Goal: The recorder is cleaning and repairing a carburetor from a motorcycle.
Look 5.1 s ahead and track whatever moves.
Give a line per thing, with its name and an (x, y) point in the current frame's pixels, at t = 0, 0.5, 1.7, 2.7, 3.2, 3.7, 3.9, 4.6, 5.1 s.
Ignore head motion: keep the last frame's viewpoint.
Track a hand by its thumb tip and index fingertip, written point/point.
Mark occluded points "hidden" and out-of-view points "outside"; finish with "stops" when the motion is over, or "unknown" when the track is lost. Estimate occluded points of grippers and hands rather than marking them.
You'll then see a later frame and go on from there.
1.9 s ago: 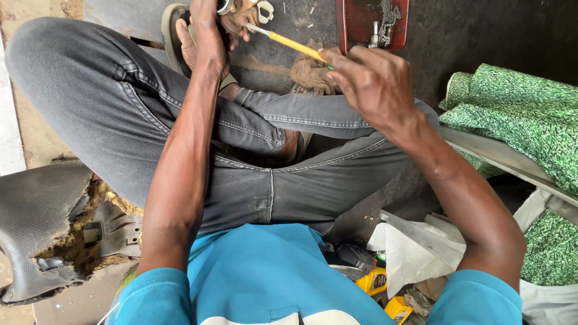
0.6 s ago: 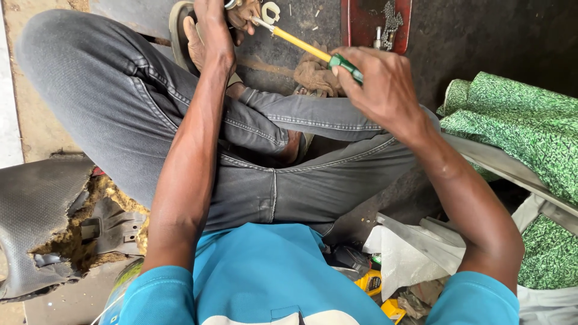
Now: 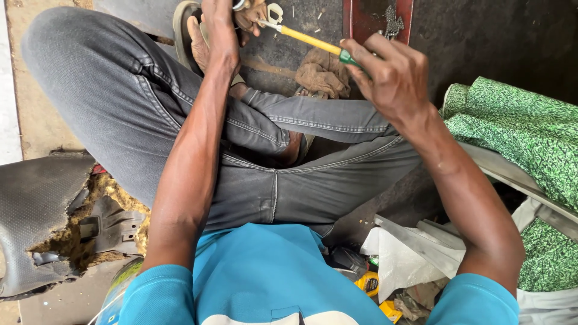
screwdriver with yellow shaft and green handle: (332, 50) (330, 50) (325, 48) (318, 41) (314, 43) (316, 45) (318, 48) (321, 52) (326, 38)
left hand: outside outside (188, 24)/outside (189, 20)/(239, 7) outside outside/(247, 5) outside/(248, 7) outside/(248, 5) (215, 4)/(245, 1)
right hand: (342, 61)/(347, 45) (338, 64)/(345, 43) (340, 52)/(336, 41) (323, 40)/(336, 38) (316, 43)/(321, 36) (308, 43)/(318, 34) (306, 44)/(315, 33) (295, 40)/(306, 36) (302, 26)/(311, 23)

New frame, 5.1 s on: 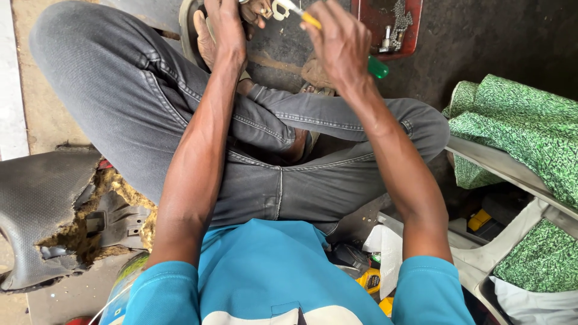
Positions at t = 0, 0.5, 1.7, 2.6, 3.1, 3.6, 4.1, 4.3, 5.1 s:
screwdriver with yellow shaft and green handle: (329, 32) (306, 56) (307, 61) stops
motorcycle carburetor body: (253, 6) outside (247, 6) (242, 6) (242, 8) (241, 8) (242, 6) (242, 6) (258, 18)
left hand: outside outside outside outside outside outside outside outside (272, 34)/outside
right hand: (305, 20)/(314, 17) (295, 59)/(285, 55) (263, 24)/(266, 15) (290, 17)/(292, 17) (273, 23)/(270, 12) (263, 25)/(263, 14) (262, 21)/(261, 12) (260, 23)/(259, 14) (257, 38)/(250, 29)

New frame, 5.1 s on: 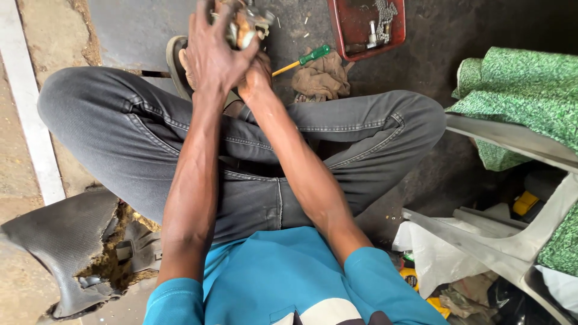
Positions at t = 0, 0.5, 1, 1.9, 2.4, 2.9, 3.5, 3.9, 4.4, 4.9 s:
motorcycle carburetor body: (237, 25) (210, 17) (212, 18) (208, 19) (211, 21) (186, 18) (189, 18) stops
small brass jet: hidden hidden (224, 40) (278, 12) (286, 5) hidden hidden hidden hidden hidden
left hand: (253, 39)/(235, 6) (198, 4)/(201, 4) (197, 4)/(202, 10) (160, 4)/outside (163, 8)/outside (143, 9)/(188, 8) (145, 10)/(187, 1) (147, 15)/(187, 1) (148, 17)/(188, 1) (146, 11)/(191, 6)
right hand: (246, 43)/(238, 35) (230, 42)/(228, 33) (230, 41)/(228, 34) (284, 20)/(283, 7) (291, 4)/(282, 8) (298, 1)/outside (254, 31)/(251, 27) (239, 32)/(236, 27) (240, 33)/(237, 30) (298, 8)/(301, 13)

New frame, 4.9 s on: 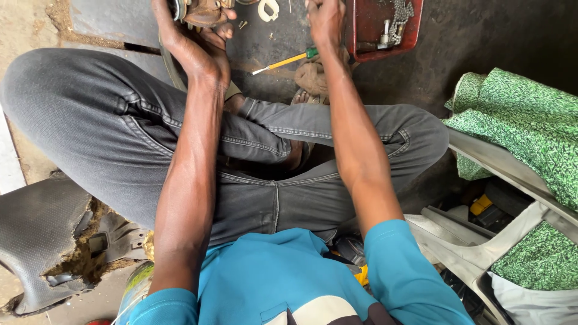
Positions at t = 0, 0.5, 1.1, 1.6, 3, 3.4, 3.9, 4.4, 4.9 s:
right hand: outside/(313, 4) (299, 1)/(303, 0) outside (236, 8)/outside (231, 18)/(233, 15) (228, 21)/(236, 17) (236, 21)/(236, 13) (228, 12)/(230, 7) (244, 24)/(243, 12)

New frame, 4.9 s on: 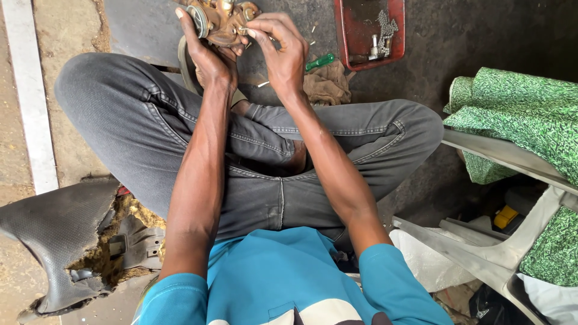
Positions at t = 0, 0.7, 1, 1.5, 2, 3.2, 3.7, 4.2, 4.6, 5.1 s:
motorcycle carburetor body: (219, 24) (219, 27) (218, 26) (219, 4) (223, 5) (214, 2) (229, 13) outside outside outside
left hand: (176, 19)/(223, 7) (178, 21)/(222, 10) (174, 21)/(220, 9) (195, 11)/outside (204, 0)/outside outside (191, 6)/outside outside outside outside
right hand: (253, 32)/(252, 22) (245, 30)/(247, 21) (252, 27)/(251, 17) (231, 21)/(227, 9) (243, 15)/(242, 7) (279, 26)/(287, 18) (273, 26)/(270, 20) outside outside outside

